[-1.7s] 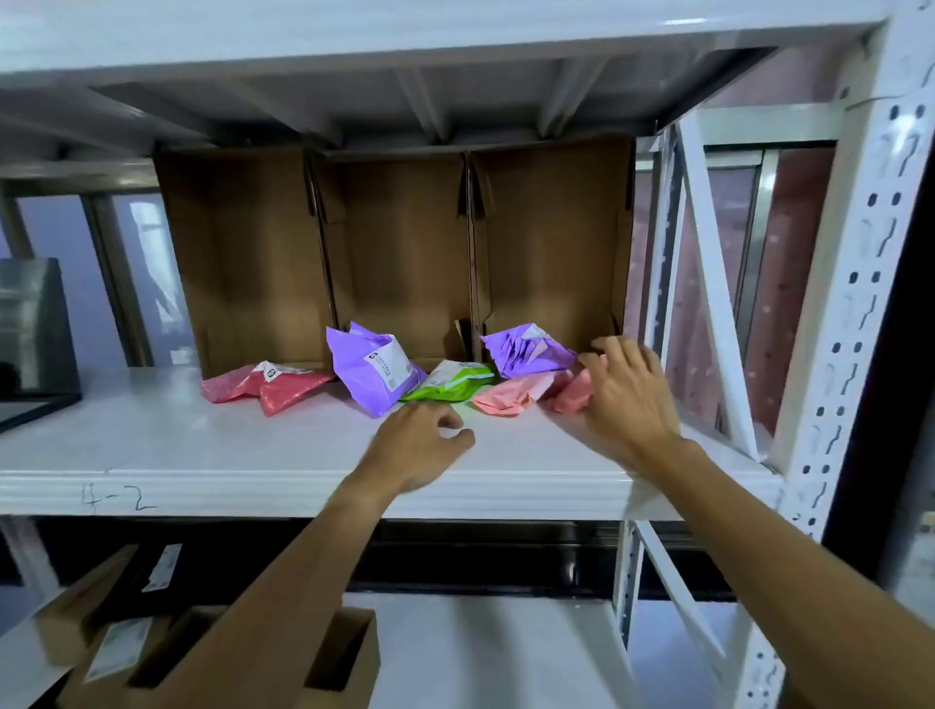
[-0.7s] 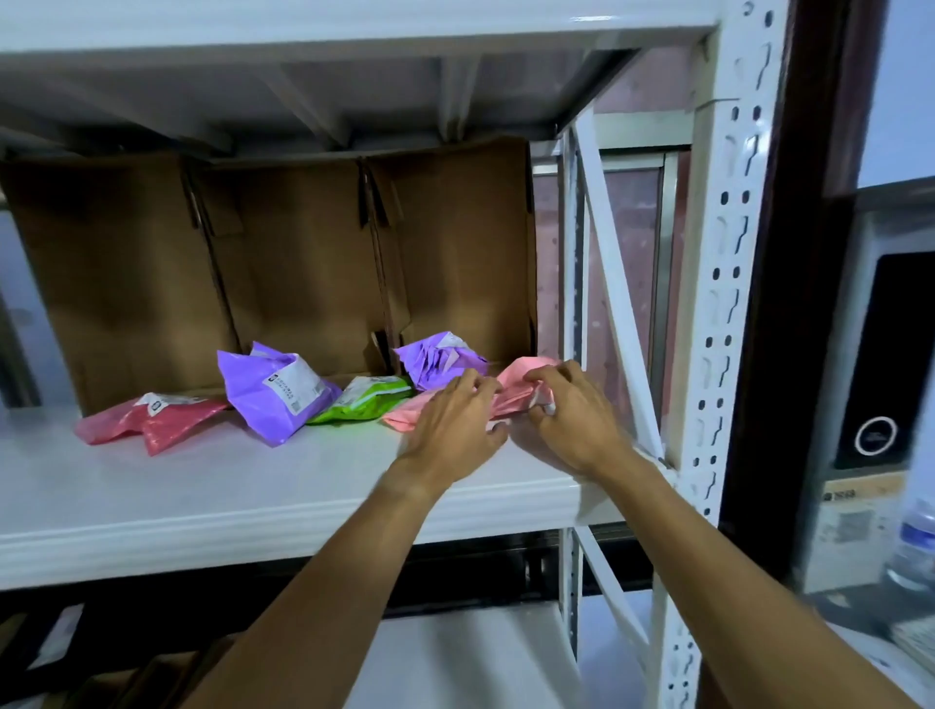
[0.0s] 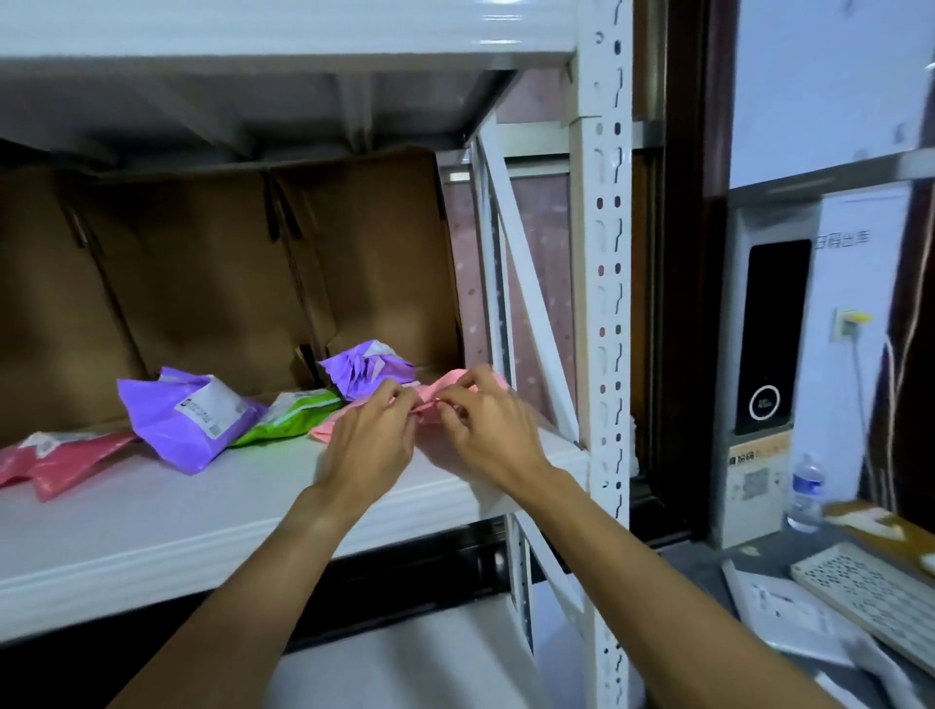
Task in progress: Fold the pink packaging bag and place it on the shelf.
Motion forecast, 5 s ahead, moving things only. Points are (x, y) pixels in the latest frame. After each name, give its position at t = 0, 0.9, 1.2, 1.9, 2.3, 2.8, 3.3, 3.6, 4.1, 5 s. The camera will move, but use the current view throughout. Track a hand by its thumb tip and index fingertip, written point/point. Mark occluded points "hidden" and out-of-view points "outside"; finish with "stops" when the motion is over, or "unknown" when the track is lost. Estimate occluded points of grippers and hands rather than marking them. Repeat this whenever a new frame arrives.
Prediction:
pink packaging bag: (443, 392) (254, 436) (257, 447) (218, 445) (209, 459) (213, 457) (247, 473) (247, 475) (247, 459) (264, 445)
left hand: (408, 414)/(410, 405) (180, 483)/(180, 465) (197, 495)/(199, 472) (149, 442)/(161, 473) (143, 449)/(168, 462) (144, 456)/(169, 451) (167, 456)/(184, 464) (184, 471)/(187, 477) (180, 459)/(181, 474) (221, 438)/(224, 443)
right hand: (444, 403)/(434, 396) (300, 442)/(309, 395) (310, 450)/(317, 414) (293, 429)/(286, 442) (271, 446)/(271, 459) (288, 435)/(285, 436) (310, 436)/(298, 431) (312, 431)/(310, 420) (311, 445)/(301, 422) (298, 452)/(326, 394)

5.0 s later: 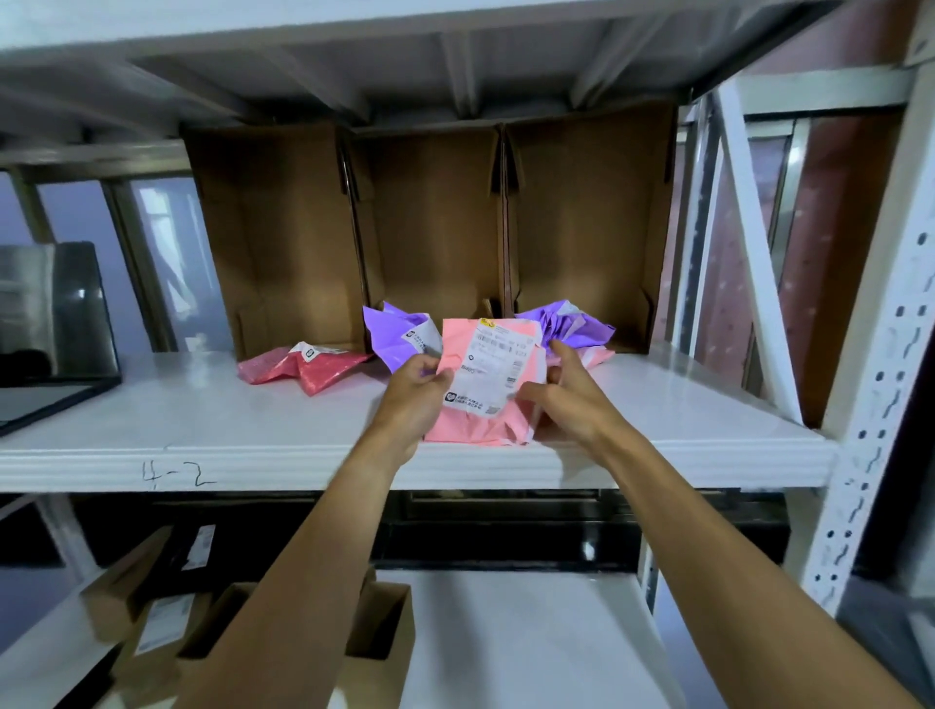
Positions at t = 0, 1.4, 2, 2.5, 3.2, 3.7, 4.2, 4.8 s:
pink packaging bag: (485, 380) (487, 404) (483, 414) (505, 398) (505, 431) (516, 431) (512, 429) (518, 419)
left hand: (449, 368)/(452, 373) (457, 357)/(469, 369) (439, 363)/(456, 372) (487, 363)/(460, 346) (514, 409)/(509, 395) (517, 409)/(505, 387) (523, 410)/(504, 387) (521, 413)/(514, 394)
right hand: (519, 390)/(540, 342) (516, 376)/(504, 383) (508, 379)/(499, 395) (539, 363)/(526, 363) (512, 398)/(485, 403) (507, 405)/(488, 390) (523, 406)/(502, 396) (558, 401)/(525, 376)

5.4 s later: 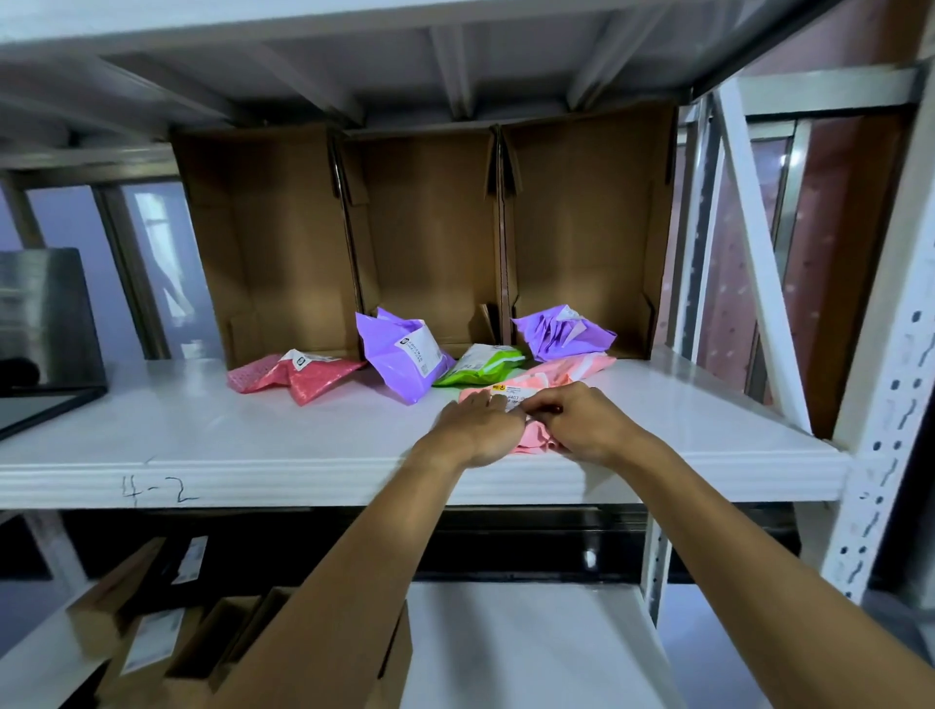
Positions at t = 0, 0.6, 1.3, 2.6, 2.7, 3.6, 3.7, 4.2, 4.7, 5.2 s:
pink packaging bag: (523, 420) (523, 422) (524, 424) (519, 430) (510, 431) (501, 433) stops
left hand: (527, 403)/(507, 405) (519, 412)/(513, 392) (530, 428)/(518, 400) (515, 421)/(500, 397) (496, 421)/(489, 398) (494, 413)/(480, 384) (495, 423)/(490, 387) (502, 432)/(498, 403) (501, 438)/(498, 403) (505, 450)/(498, 411)
right hand: (546, 414)/(516, 410) (533, 412)/(517, 414) (537, 395)/(520, 384) (531, 412)/(517, 406) (529, 410)/(517, 405) (516, 414)/(502, 407) (505, 424)/(496, 410) (533, 429)/(507, 401) (530, 428)/(505, 403) (537, 439)/(505, 413)

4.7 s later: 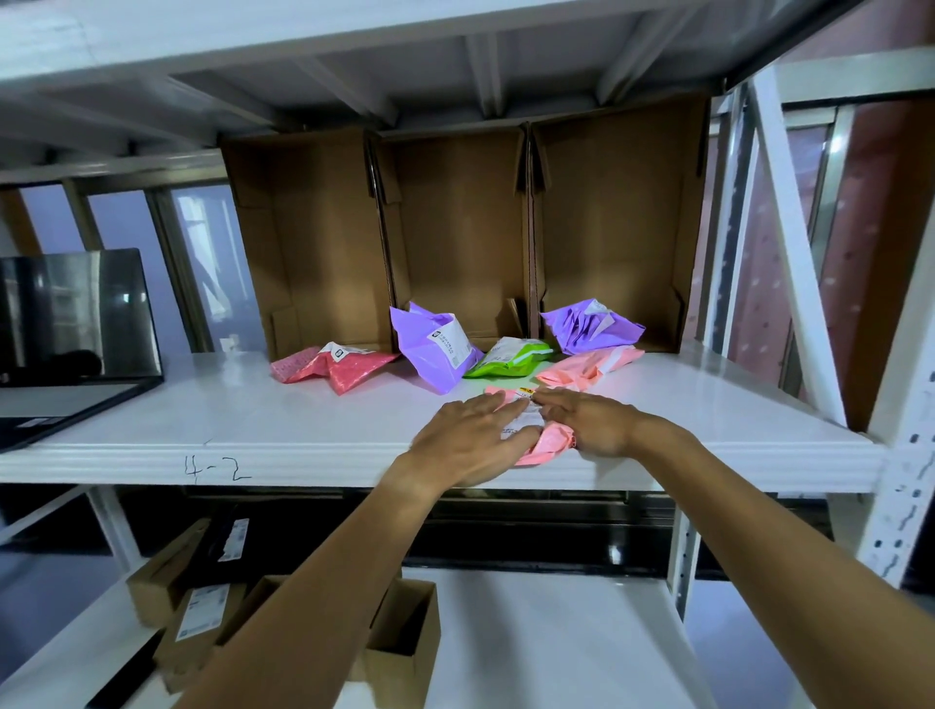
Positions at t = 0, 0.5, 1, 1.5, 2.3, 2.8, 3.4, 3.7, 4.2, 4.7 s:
pink packaging bag: (532, 425) (529, 425) (531, 421) (527, 420) (528, 420) (530, 420) (523, 425) (571, 438) (650, 423) (684, 395)
left hand: (531, 427)/(527, 394) (535, 438)/(527, 402) (535, 425)/(523, 394) (533, 423)/(514, 392) (533, 424)/(489, 391) (531, 421)/(498, 394) (509, 384)/(508, 405) (507, 385)/(502, 408) stops
right hand: (558, 419)/(534, 395) (564, 430)/(534, 405) (542, 404)/(529, 392) (539, 408)/(528, 399) (563, 421)/(541, 401) (574, 409)/(546, 393) (532, 434)/(534, 427) (595, 444)/(586, 432) (669, 429)/(664, 421) (691, 396)/(698, 407)

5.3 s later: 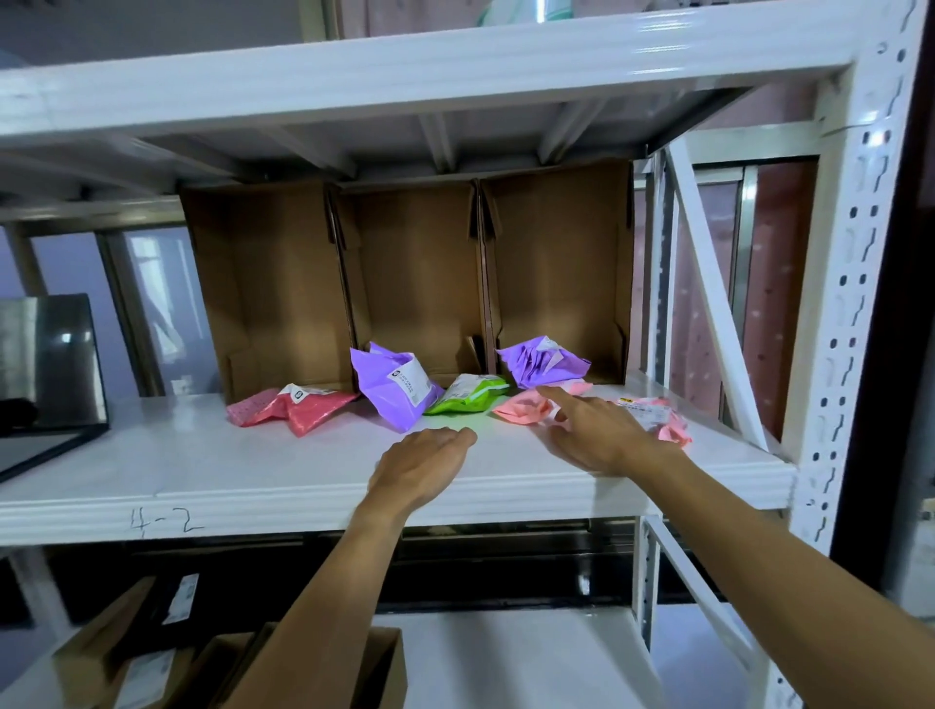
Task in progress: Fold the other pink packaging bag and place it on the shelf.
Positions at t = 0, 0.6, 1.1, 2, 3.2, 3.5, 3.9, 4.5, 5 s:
pink packaging bag: (532, 403) (536, 405) (536, 427) (466, 418) (488, 444) (483, 444) (476, 451) (475, 463) (477, 466)
left hand: (465, 431)/(461, 462) (463, 433)/(459, 463) (482, 432)/(473, 440) (441, 406)/(451, 405) (477, 439)/(481, 417) (464, 435)/(477, 432) (464, 437)/(462, 440) (465, 431)/(470, 415) (467, 438)/(468, 419)
right hand: (539, 424)/(537, 386) (546, 422)/(544, 408) (546, 438)/(539, 443) (525, 421)/(531, 404) (523, 407)/(524, 417) (510, 427)/(500, 417) (494, 419)/(486, 428) (477, 430)/(470, 412) (479, 437)/(472, 422)

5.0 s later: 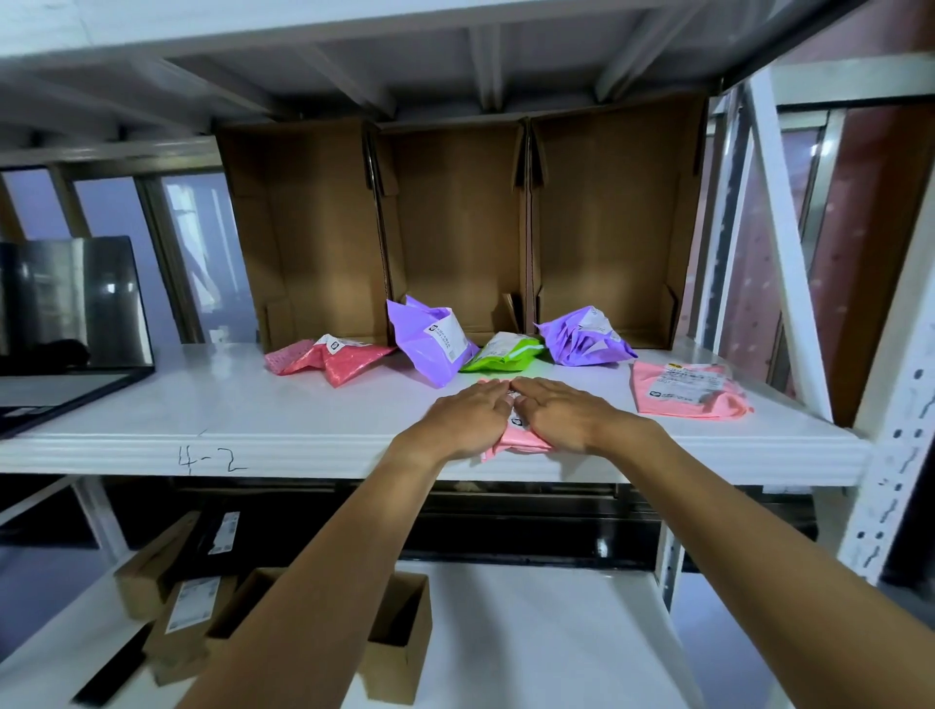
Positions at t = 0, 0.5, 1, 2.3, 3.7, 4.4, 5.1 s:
pink packaging bag: (516, 424) (521, 415) (528, 411) (518, 424) (519, 409) (530, 406) (573, 396)
left hand: (507, 396)/(506, 377) (504, 403)/(508, 381) (523, 397)/(516, 374) (506, 383)/(504, 369) (489, 386)/(484, 415) (512, 395)/(512, 396) (596, 428)/(596, 378)
right hand: (519, 395)/(511, 380) (537, 386)/(528, 375) (538, 375)/(529, 365) (514, 395)/(505, 378) (543, 377)/(542, 367) (557, 385)/(566, 343) (591, 384)/(581, 338)

